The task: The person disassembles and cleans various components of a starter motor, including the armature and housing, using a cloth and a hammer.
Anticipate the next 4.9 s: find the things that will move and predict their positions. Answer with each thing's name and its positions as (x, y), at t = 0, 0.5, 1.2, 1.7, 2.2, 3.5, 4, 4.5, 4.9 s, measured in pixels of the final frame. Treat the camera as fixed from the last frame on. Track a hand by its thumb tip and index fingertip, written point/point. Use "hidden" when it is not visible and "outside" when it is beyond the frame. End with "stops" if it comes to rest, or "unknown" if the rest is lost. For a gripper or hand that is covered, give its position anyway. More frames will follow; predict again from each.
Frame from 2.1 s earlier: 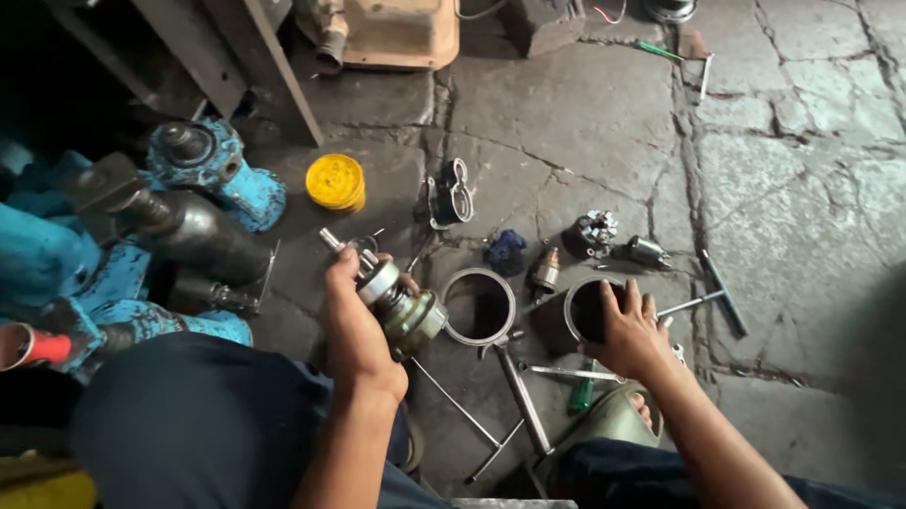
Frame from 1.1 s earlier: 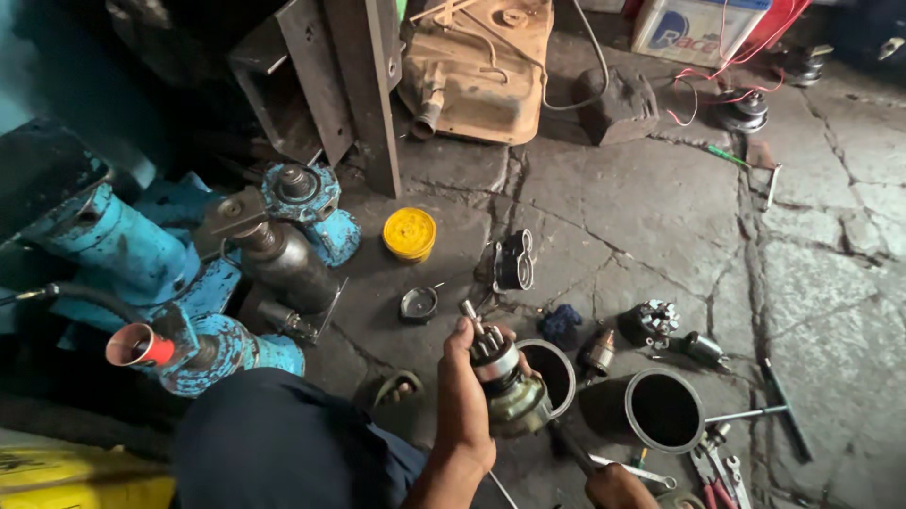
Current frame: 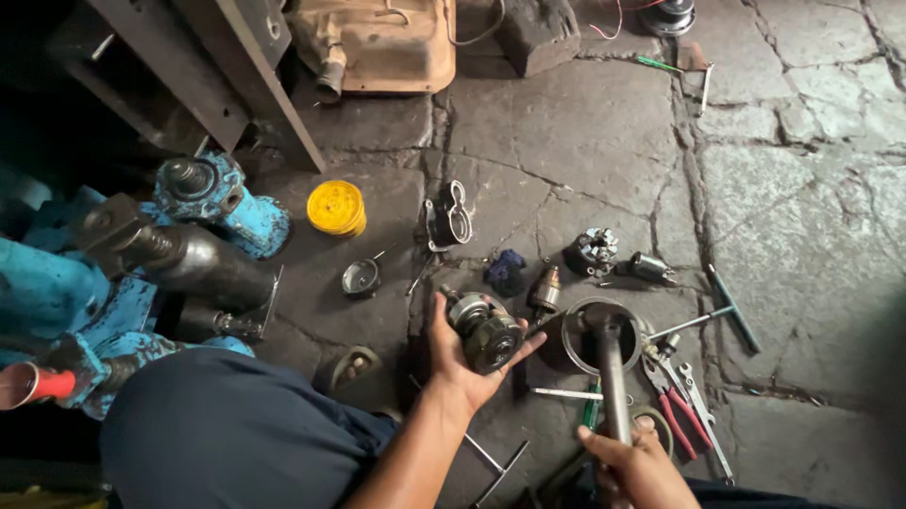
starter drive gear assembly: (483, 329) (436, 299) (423, 303) (405, 311) (410, 317) (417, 319) (435, 330) (483, 330) (514, 348)
claw hammer with metal handle: (613, 379) (544, 399) (513, 408) (518, 403) (518, 403) (531, 433) (484, 439) stops
silver T-handle wrench: (484, 454) (484, 454) (484, 454) (479, 446) (488, 450) (412, 380) stops
left hand: (436, 293)/(486, 300) (371, 285)/(422, 270) (358, 282)/(411, 267) (337, 291)/(392, 275) (343, 294)/(396, 282) (348, 295)/(403, 284) (371, 292)/(433, 285) (410, 297)/(468, 287) (437, 293)/(504, 294)
right hand: (583, 434)/(610, 449) (548, 426)/(548, 444) (516, 430)/(527, 415) (485, 448)/(490, 456) (490, 451)/(496, 453) (524, 382)/(521, 374) (531, 385)/(536, 343) (502, 391)/(539, 314) (572, 387)/(554, 352)

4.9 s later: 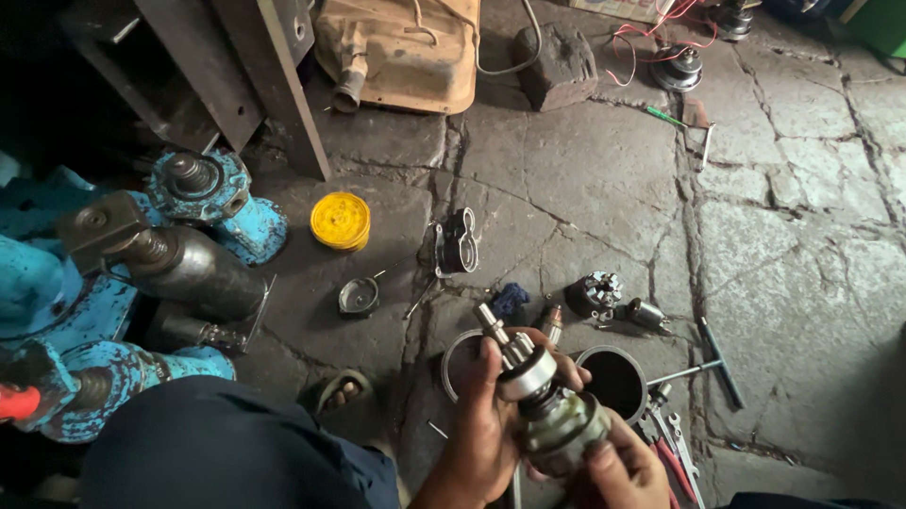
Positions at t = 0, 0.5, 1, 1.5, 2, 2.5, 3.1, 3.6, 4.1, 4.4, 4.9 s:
starter drive gear assembly: (542, 399) (539, 406) (550, 410) (530, 389) (551, 404) (575, 439) (568, 428) (562, 430) (563, 430) (572, 421) (551, 395)
left hand: (479, 340)/(545, 345) (488, 340)/(541, 350) (494, 339)/(544, 347) (472, 334)/(526, 339) (499, 341)/(555, 356) (528, 369)/(596, 397) (533, 371)/(582, 382) (517, 357)/(578, 387) (516, 365)/(581, 389) (511, 359)/(588, 372) (500, 348)/(562, 358)
right hand: (594, 443)/(570, 400) (606, 446)/(537, 416) (540, 472)/(607, 431) (545, 437)/(564, 402) (609, 431)/(539, 411) (622, 434)/(603, 398) (622, 427)/(599, 405) (619, 427)/(592, 404) (618, 427)/(591, 407) (638, 433)/(579, 401) (590, 421)/(583, 413)

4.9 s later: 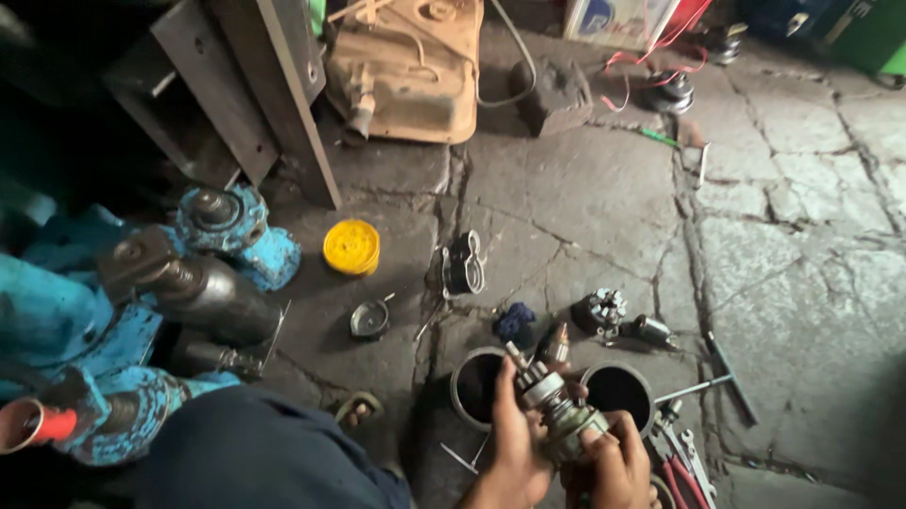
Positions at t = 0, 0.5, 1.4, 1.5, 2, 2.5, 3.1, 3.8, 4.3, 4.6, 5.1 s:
starter drive gear assembly: (555, 407) (533, 368) (533, 271) (539, 286) (534, 296) (512, 254) (529, 165) (492, 320) (436, 338) (431, 345) (449, 369)
dark wooden block: (553, 96) (553, 96) (553, 96) (553, 96) (553, 151) (547, 168) (590, 135) (545, 411) (500, 396) (493, 396) (507, 397)
left hand: (504, 361)/(564, 370) (481, 323)/(534, 331) (509, 235)/(528, 256) (515, 249)/(532, 272) (511, 264)/(525, 286) (488, 225)/(501, 239) (513, 113)/(534, 133) (447, 269)/(499, 293) (391, 294)/(430, 313) (393, 296)/(424, 313) (418, 316)/(445, 341)
right hand: (594, 432)/(588, 426) (620, 396)/(619, 388) (572, 153)/(598, 123) (549, 147)/(572, 110) (601, 189)/(579, 164) (577, 189)/(541, 156) (609, 170)/(608, 107) (530, 377)/(514, 360) (538, 354)/(564, 313) (546, 384)/(554, 382) (553, 375)/(546, 367)

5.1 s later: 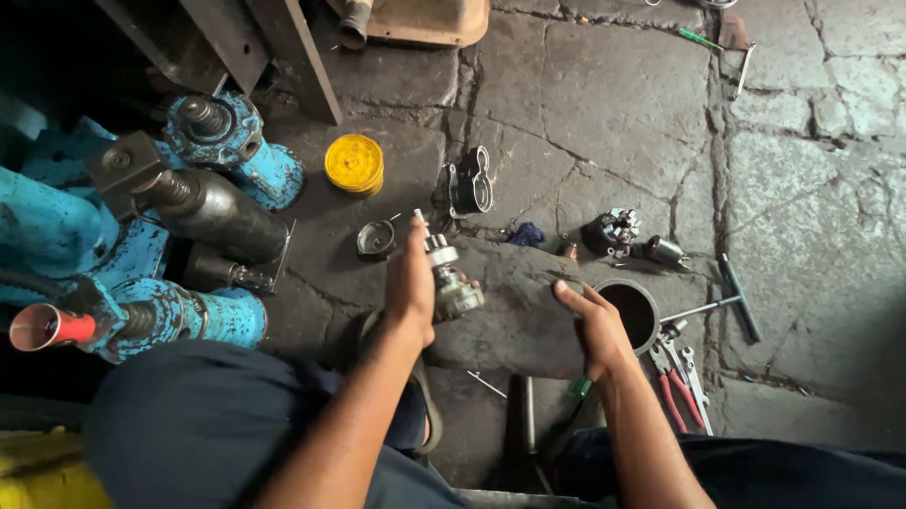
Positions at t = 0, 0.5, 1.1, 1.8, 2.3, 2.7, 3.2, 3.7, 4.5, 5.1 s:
starter drive gear assembly: (447, 277) (533, 293) (519, 302) (523, 289) (544, 288) (535, 289) (539, 290) (535, 283) (536, 300) (556, 307)
claw hammer with metal handle: (528, 411) (528, 411) (528, 411) (528, 411) (528, 411) (528, 411) (540, 397) (596, 436) (902, 416) (774, 345)
left hand: (414, 217)/(445, 247) (542, 281)/(539, 273) (495, 266)/(497, 249) (538, 289)/(514, 270) (558, 295)/(544, 268) (535, 300)/(546, 274) (540, 298)/(553, 271) (550, 309)/(540, 245) (544, 317)/(554, 276) (558, 332)/(586, 265)
right hand: (561, 288)/(555, 281) (598, 287)/(562, 296) (643, 291)/(624, 291) (702, 310)/(694, 309) (704, 306)/(698, 303) (625, 346)/(618, 355) (527, 380)/(538, 377) (633, 353)/(630, 357) (641, 380)/(645, 397) (595, 384)/(600, 395)

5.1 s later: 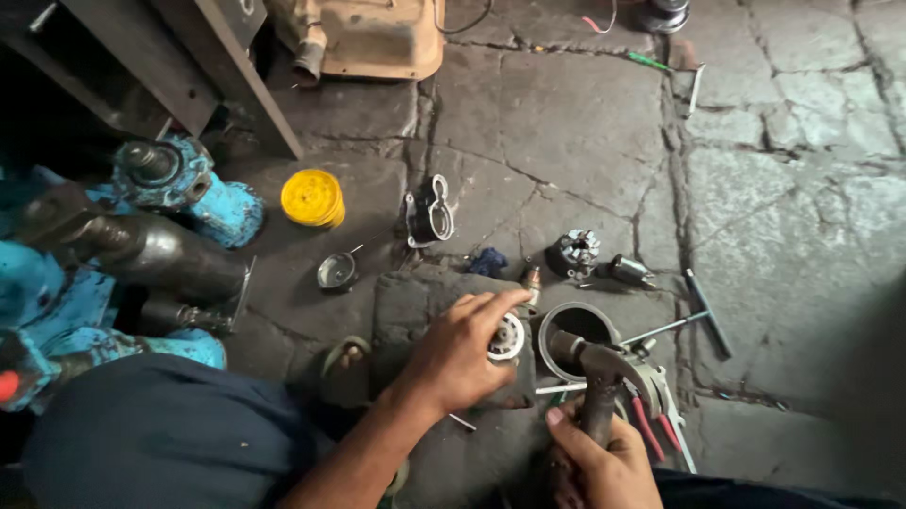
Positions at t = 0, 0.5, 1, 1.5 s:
starter drive gear assembly: (503, 338) (500, 344) (501, 351) (420, 301)
claw hammer with metal handle: (600, 396) hidden outside outside
left hand: (507, 363)/(527, 294) (509, 373)/(490, 322) (529, 360)/(506, 324) (449, 307)/(433, 274)
right hand: (552, 412)/(559, 423) (591, 414)/(589, 369) (596, 407)/(583, 378) (585, 395)/(576, 367)

